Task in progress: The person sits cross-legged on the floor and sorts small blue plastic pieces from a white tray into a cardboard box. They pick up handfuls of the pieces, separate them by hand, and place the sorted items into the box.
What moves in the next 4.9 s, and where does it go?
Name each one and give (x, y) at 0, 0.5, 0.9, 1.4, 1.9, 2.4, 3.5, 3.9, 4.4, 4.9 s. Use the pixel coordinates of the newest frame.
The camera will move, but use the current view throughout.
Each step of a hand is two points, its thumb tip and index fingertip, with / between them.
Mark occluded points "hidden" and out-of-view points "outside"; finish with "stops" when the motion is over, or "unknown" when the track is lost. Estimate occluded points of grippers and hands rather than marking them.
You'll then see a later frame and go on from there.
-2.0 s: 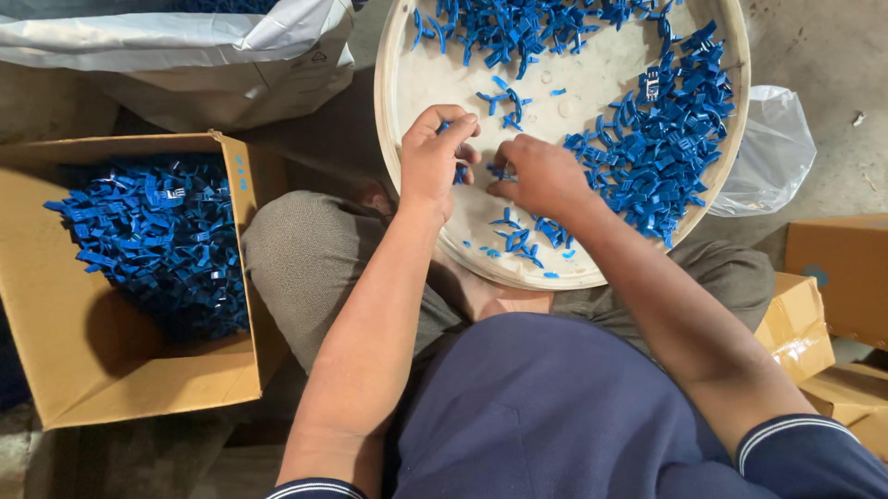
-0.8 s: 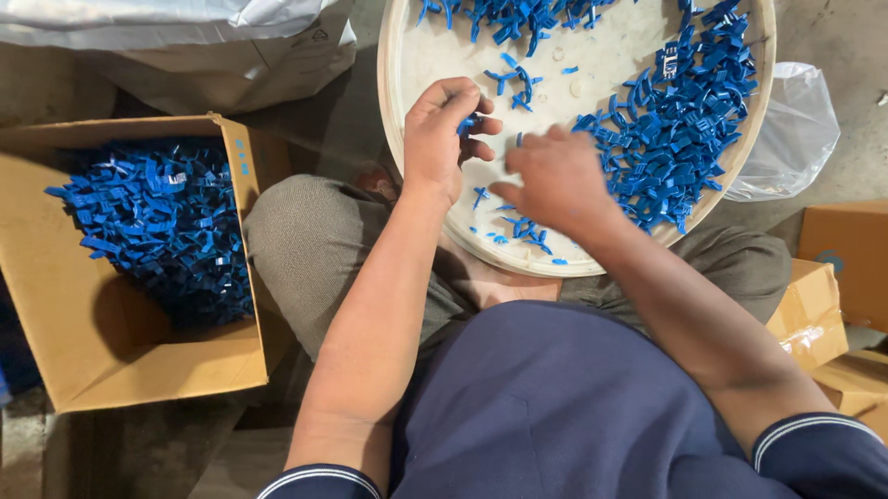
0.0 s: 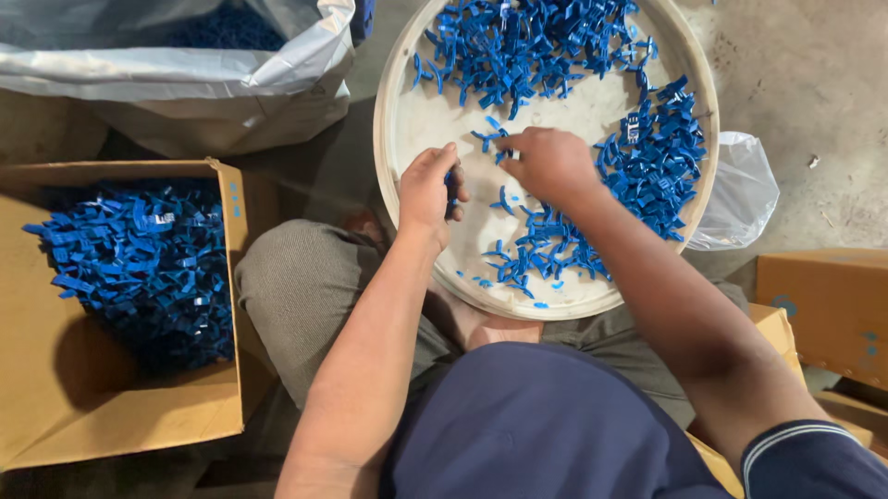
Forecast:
handful of blue plastic pieces: (451, 190) (457, 186) (423, 170) (425, 163) (430, 165) (434, 165) (458, 178) (459, 180) (437, 170) (464, 185)
left hand: (453, 142)/(456, 161) (447, 143)/(459, 160) (438, 142)/(438, 158) (432, 148)/(431, 145) (449, 144)/(446, 149) (461, 146)/(455, 148) (478, 152)/(478, 170) (459, 149)/(470, 156) (456, 153)/(453, 153) (467, 145)/(474, 158)
right hand: (504, 154)/(502, 140) (482, 176)/(486, 153) (483, 247)/(488, 230) (481, 187)/(484, 173) (507, 213)/(502, 199) (508, 180)/(513, 147) (507, 170)/(519, 162) (496, 154)/(502, 150) (506, 161)/(510, 149) (500, 166)/(508, 164)

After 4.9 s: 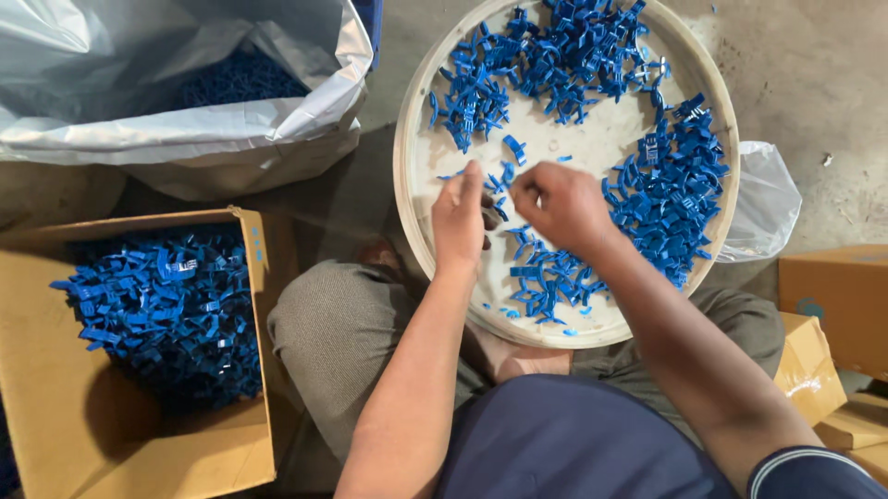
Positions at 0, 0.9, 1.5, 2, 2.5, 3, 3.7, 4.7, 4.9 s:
handful of blue plastic pieces: (479, 208) (459, 190) (468, 194) (456, 204) (432, 193) (458, 198) (475, 195) (475, 205) (465, 189)
left hand: (480, 169)/(487, 180) (475, 173)/(477, 178) (489, 179)/(488, 184) (447, 166)/(451, 179) (441, 164)/(445, 176) (447, 174)/(448, 166) (498, 171)/(496, 176) (469, 162)/(474, 165) (481, 166)/(477, 171)
right hand: (515, 188)/(522, 186) (520, 200)/(499, 178) (523, 210)/(523, 191) (528, 142)/(525, 130) (481, 232)/(497, 226) (471, 128)/(477, 59) (570, 180)/(551, 178) (502, 182)/(512, 175) (527, 161)/(533, 155)

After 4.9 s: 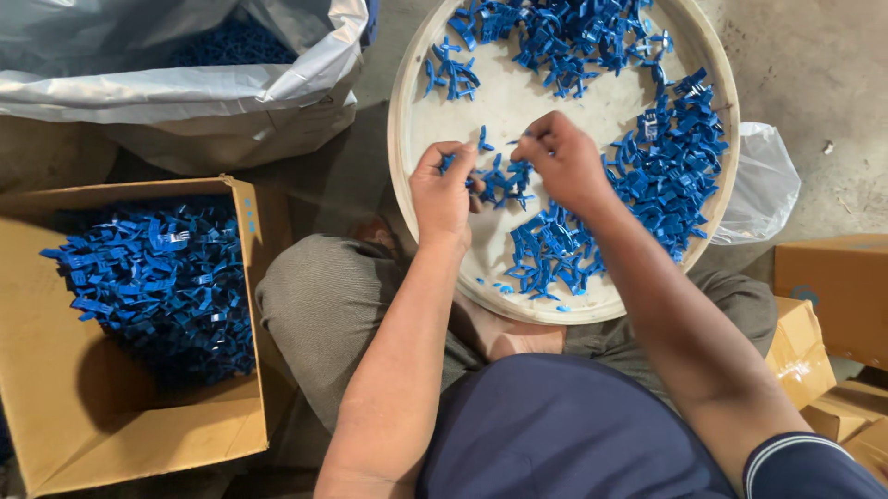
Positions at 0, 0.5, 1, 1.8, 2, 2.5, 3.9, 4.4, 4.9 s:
handful of blue plastic pieces: (455, 169) (471, 183) (475, 182) (492, 180) (476, 168) (481, 169) (487, 174) (479, 182) (471, 174)
left hand: (471, 145)/(468, 151) (467, 137)/(476, 150) (473, 141)/(479, 154) (526, 168)/(524, 170) (505, 153)/(504, 155) (509, 157)/(495, 165) (503, 156)/(498, 151) (449, 133)/(481, 146) (484, 149)/(480, 150)
right hand: (519, 141)/(525, 136) (567, 117)/(568, 113) (548, 162)/(549, 139) (524, 191)/(527, 176) (549, 178)/(564, 177) (542, 187)/(527, 174) (541, 191)/(521, 183) (526, 140)/(519, 108) (520, 192)/(523, 172)

